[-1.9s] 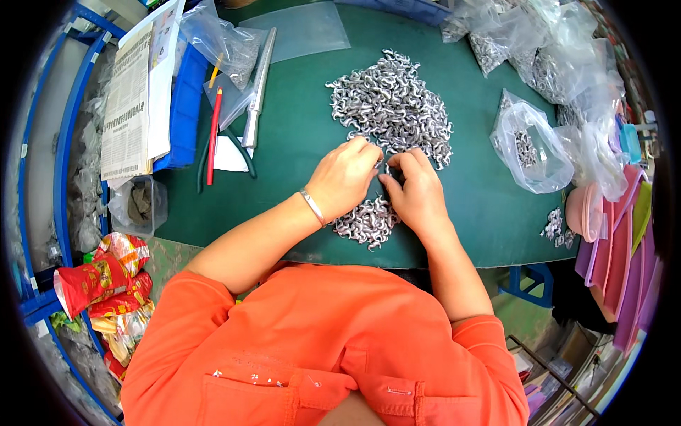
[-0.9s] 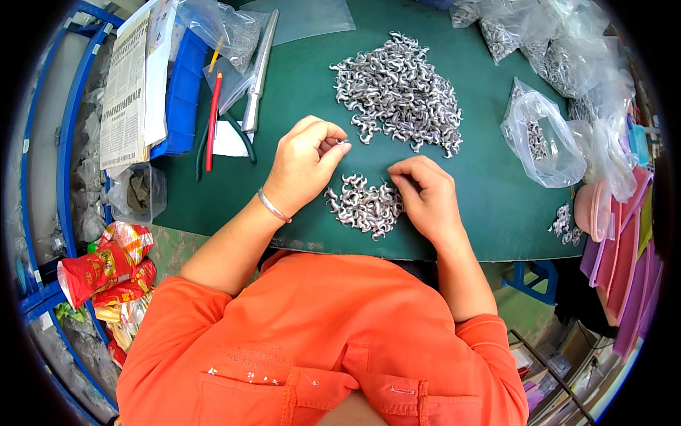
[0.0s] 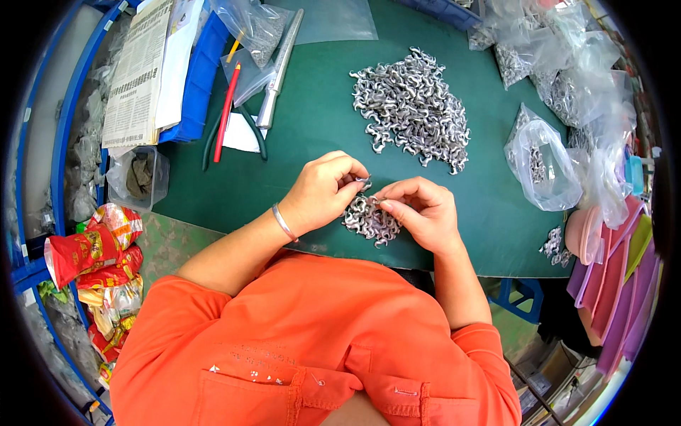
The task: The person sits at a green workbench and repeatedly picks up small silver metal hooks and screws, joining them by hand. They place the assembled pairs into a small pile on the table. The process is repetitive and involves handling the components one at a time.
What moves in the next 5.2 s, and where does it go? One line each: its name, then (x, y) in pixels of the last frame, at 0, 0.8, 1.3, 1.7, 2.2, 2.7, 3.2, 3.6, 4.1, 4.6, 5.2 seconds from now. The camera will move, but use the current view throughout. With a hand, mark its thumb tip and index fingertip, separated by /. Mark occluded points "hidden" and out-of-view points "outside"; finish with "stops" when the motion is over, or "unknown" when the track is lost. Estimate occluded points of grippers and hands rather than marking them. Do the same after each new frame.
small silver metal hook: (364, 181) (361, 177) (378, 187) (379, 199) (384, 204) hidden hidden hidden hidden hidden hidden
small silver metal hook: (375, 200) (383, 192) (389, 186) (397, 195) (398, 203) hidden hidden hidden hidden hidden hidden
small silver metal hook: hidden hidden hidden hidden hidden hidden hidden (403, 181) (403, 196) (400, 197) (411, 201)
left hand: (358, 184)/(361, 176) (355, 180)/(356, 163) (370, 191)/(370, 174) (369, 199)/(375, 183) (371, 207)/(377, 188) (356, 201)/(359, 193) (373, 158)/(377, 148) (360, 163)/(366, 155) (375, 192)/(380, 184) (376, 200)/(375, 192) (385, 184)/(391, 173)
right hand: (382, 207)/(385, 198) (459, 50)/(448, 38) (389, 192)/(386, 180) (403, 195)/(404, 184) (407, 207)/(421, 194) (399, 194)/(395, 185) (396, 172)/(397, 166) (412, 186)/(411, 182) (409, 201)/(409, 194) (402, 204)/(406, 196) (416, 204)/(418, 200)

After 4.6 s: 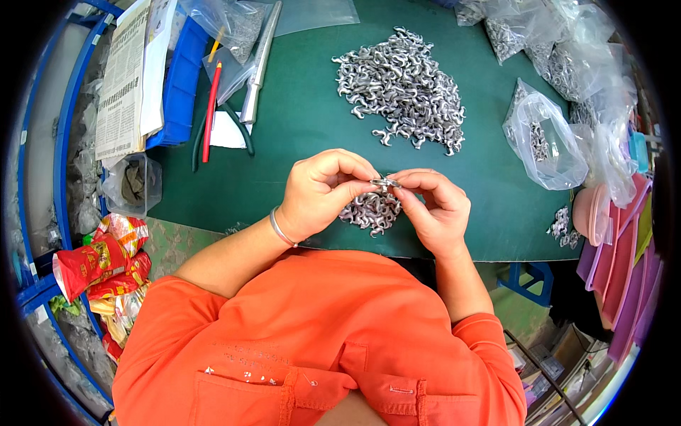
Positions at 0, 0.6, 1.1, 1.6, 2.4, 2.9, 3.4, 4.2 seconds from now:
small silver metal hook: hidden hidden hidden (373, 139) (366, 146) (370, 163) (371, 166) (372, 169)
small silver metal hook: hidden hidden hidden (449, 154) (385, 153) (391, 171) (396, 166) (382, 169)
left hand: (367, 188)/(366, 179) (377, 170)/(382, 159) (370, 140)/(378, 134) (371, 144)/(372, 136) (361, 151)/(362, 139) (368, 167)/(370, 152) (366, 171)/(365, 158) (363, 171)/(360, 152)
right hand: (396, 190)/(399, 182) (410, 189)/(413, 185) (626, 180)/(627, 175) (460, 162)/(458, 151) (385, 161)/(386, 145) (397, 174)/(399, 165) (399, 172)/(403, 162) (387, 179)/(387, 171)

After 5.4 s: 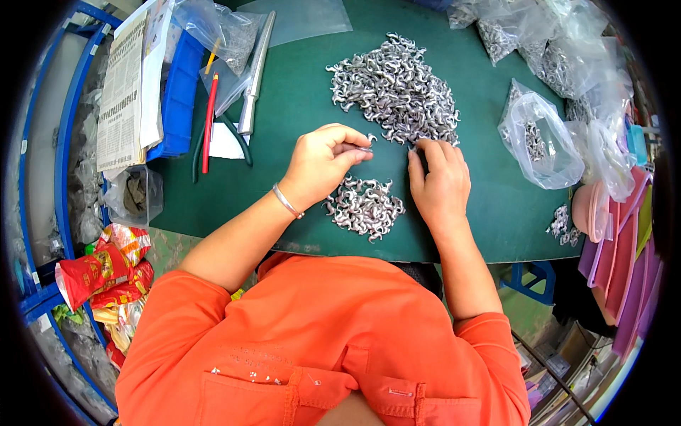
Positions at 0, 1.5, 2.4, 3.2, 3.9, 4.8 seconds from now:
small silver metal hook: hidden hidden hidden hidden (409, 181) (385, 195)
left hand: (362, 153)/(366, 143) (340, 166)/(351, 163) (368, 186)/(367, 177) (388, 142)/(389, 130) (372, 168)/(375, 159) (370, 178)/(375, 164)
right hand: (412, 157)/(420, 153) (386, 173)/(384, 165) (397, 187)/(401, 176) (415, 154)/(418, 140) (410, 186)/(414, 176) (392, 207)/(395, 203)

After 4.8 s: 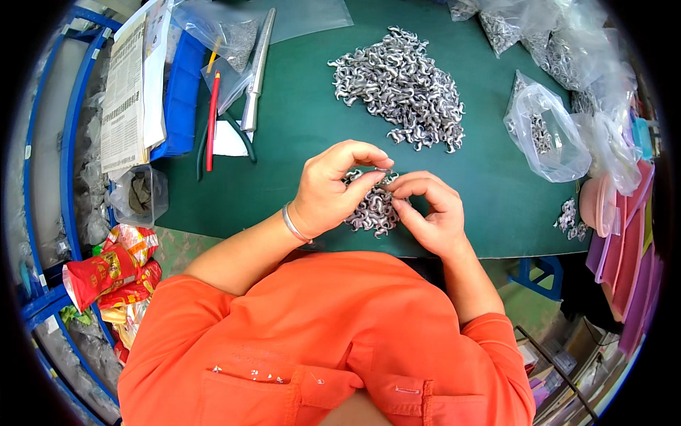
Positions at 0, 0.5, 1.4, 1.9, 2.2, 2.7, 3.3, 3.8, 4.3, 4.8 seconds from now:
small silver metal hook: hidden hidden (420, 166) (417, 181) (412, 183) (399, 191) hidden hidden hidden hidden
small silver metal hook: hidden hidden (373, 139) (400, 170) (399, 179) (390, 178) hidden hidden hidden hidden
small silver metal hook: hidden hidden hidden hidden hidden hidden (420, 161) (421, 175) (421, 185) (417, 178)
left hand: (374, 173)/(379, 159) (384, 154)/(387, 142) (370, 139)/(371, 133) (387, 170)/(390, 166) (386, 177)/(389, 173) (375, 177)/(375, 173) (377, 172)/(384, 165) (403, 148)/(404, 138) (390, 149)/(391, 142) (373, 146)/(374, 137)
right hand: (397, 202)/(399, 197) (406, 139)/(406, 132) (424, 170)/(433, 149) (422, 188)/(425, 177) (418, 192)/(421, 181) (409, 199)/(408, 193) (420, 163)/(424, 157) (427, 177)/(426, 168) (423, 191)/(426, 182) (427, 159)/(428, 150)

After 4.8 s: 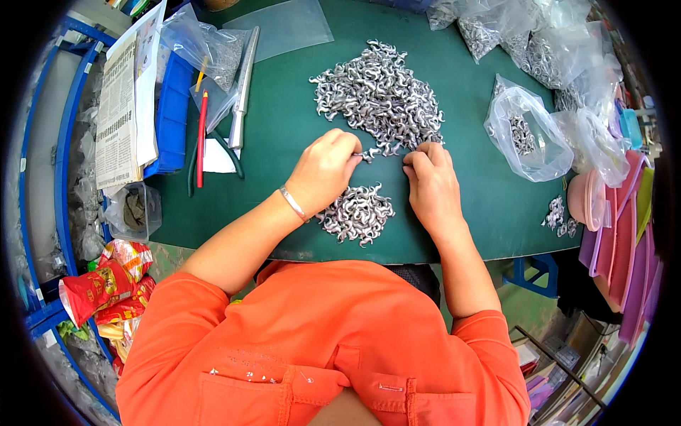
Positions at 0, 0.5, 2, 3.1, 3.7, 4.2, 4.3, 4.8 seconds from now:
small silver metal hook: (399, 187) (395, 181) (384, 161) (375, 180) (382, 189) hidden hidden hidden
small silver metal hook: (365, 155) (357, 149) (348, 154) (365, 175) (361, 182) hidden hidden hidden
left hand: (356, 158)/(356, 150) (347, 150)/(349, 144) (331, 147)/(338, 143) (353, 177)/(357, 172) (346, 181)/(346, 179) (374, 154)/(383, 143) (377, 154)/(384, 141) (370, 152)/(372, 144)
right hand: (410, 168)/(409, 159) (394, 187)/(408, 161) (389, 162)/(383, 154) (375, 184)/(374, 172) (385, 197)/(387, 187) (385, 156)/(394, 142) (389, 159)/(395, 148) (412, 172)/(408, 161)

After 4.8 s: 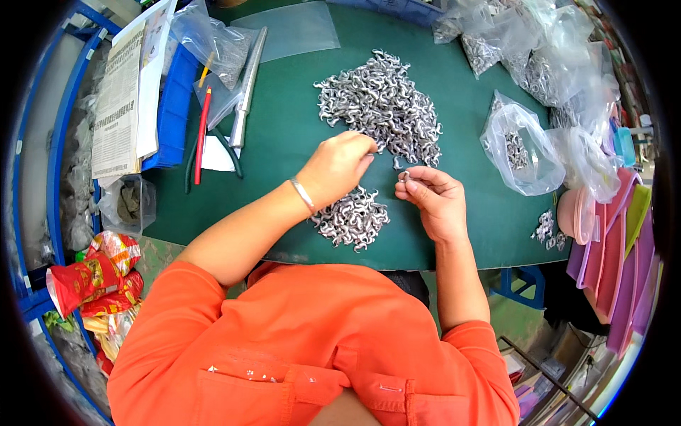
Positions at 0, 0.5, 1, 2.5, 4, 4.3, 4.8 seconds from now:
small silver metal hook: (403, 176) (405, 191) hidden hidden hidden hidden hidden
small silver metal hook: (379, 149) (379, 186) (369, 180) (357, 190) (367, 188) (368, 188) hidden
left hand: (368, 160)/(370, 152) (366, 187)/(370, 181) (356, 183)/(358, 176) (348, 196)/(351, 191) (362, 192)/(365, 181) (361, 193)/(363, 186) (356, 186)/(358, 180)
right hand: (408, 181)/(405, 170) (409, 194)/(408, 183) (401, 170)/(400, 161) (383, 172)/(371, 154) (387, 202)/(400, 175) (389, 203)/(396, 191) (394, 174)/(396, 167)

